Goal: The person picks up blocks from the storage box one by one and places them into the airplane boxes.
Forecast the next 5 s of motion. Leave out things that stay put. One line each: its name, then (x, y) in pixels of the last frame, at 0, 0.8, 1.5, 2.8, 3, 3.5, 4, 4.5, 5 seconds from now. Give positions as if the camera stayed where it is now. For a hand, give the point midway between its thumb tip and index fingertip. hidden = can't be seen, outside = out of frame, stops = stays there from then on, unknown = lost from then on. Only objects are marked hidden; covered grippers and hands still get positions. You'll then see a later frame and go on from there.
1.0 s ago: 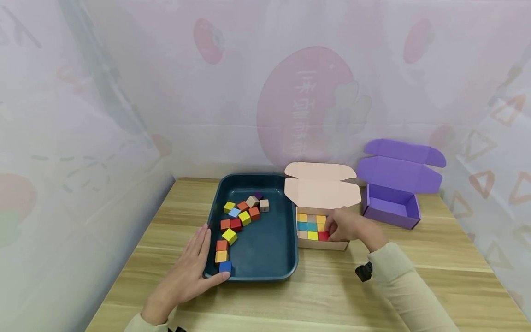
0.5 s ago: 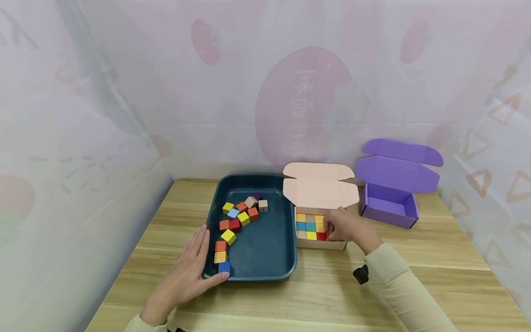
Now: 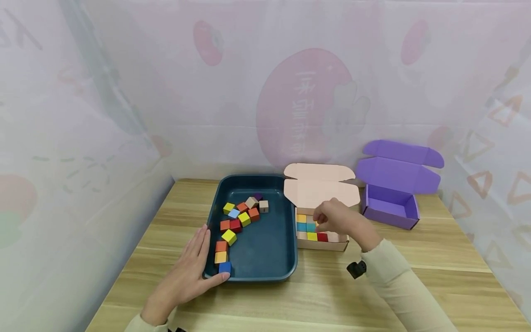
dark blue block: (225, 267) (225, 267) (225, 267) (237, 263) (249, 257) (288, 238) (325, 225) (332, 226) (331, 228)
right hand: (308, 227) (244, 247) (224, 268) (234, 263) (245, 256) (284, 238) (320, 226) (328, 226) (326, 229)

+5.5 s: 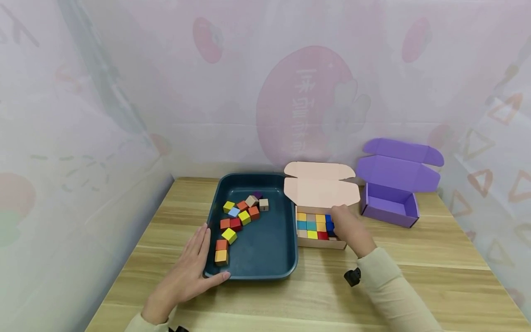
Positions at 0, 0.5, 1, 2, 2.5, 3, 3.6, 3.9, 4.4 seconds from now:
light orange block: (222, 256) (222, 256) (222, 256) (222, 256) (222, 256) (222, 256) (222, 258) (232, 256) (272, 244)
right hand: (328, 224) (325, 223) (308, 221) (232, 252) (221, 258) (218, 259) (216, 258) (226, 257) (265, 245)

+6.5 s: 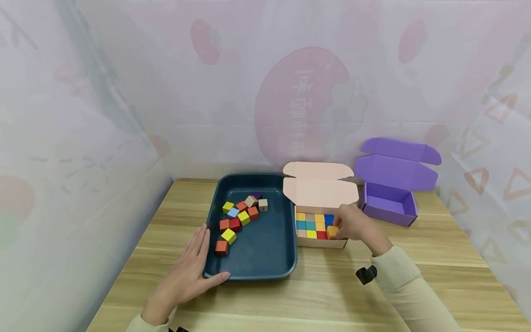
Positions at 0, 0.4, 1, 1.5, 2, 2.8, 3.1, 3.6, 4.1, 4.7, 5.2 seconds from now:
light orange block: (333, 232) (332, 232) (330, 234) (330, 235) (329, 202) stops
pink cardboard box: (321, 210) (321, 210) (321, 210) (321, 210) (321, 210) (321, 210) (320, 207) (320, 198) (321, 188) (322, 179) (323, 176)
right hand: (328, 234) (330, 234) (328, 228) (329, 228) (329, 223) (325, 228) (325, 225) (324, 219) (321, 214) (320, 197) (349, 194)

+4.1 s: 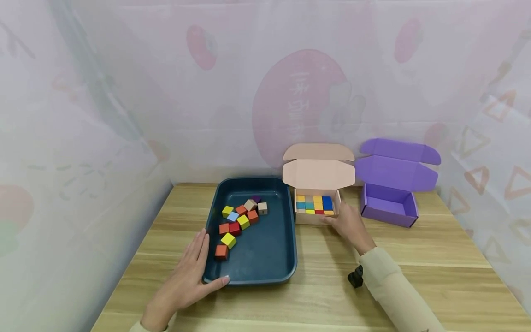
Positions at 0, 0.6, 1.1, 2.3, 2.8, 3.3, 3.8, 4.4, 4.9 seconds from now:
purple cardboard box: (392, 190) (392, 190) (392, 190) (391, 191) (397, 201) (392, 212) (359, 219) (338, 221) (339, 220)
right hand: (321, 216) (320, 199) (348, 196) (409, 210) (415, 222) (414, 234) (380, 243) (358, 241) (355, 221)

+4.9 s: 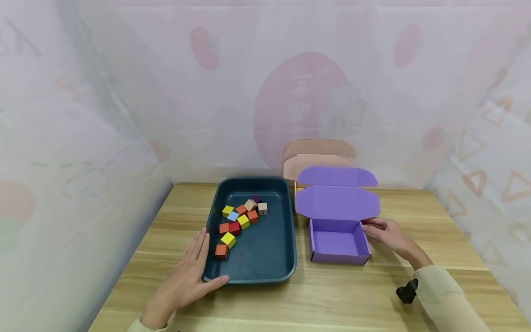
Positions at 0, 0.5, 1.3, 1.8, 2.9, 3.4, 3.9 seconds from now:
purple cardboard box: (338, 221) (338, 224) (340, 237) stops
right hand: (353, 223) (353, 230) (349, 252) (335, 261) (289, 283) (249, 232) (244, 212)

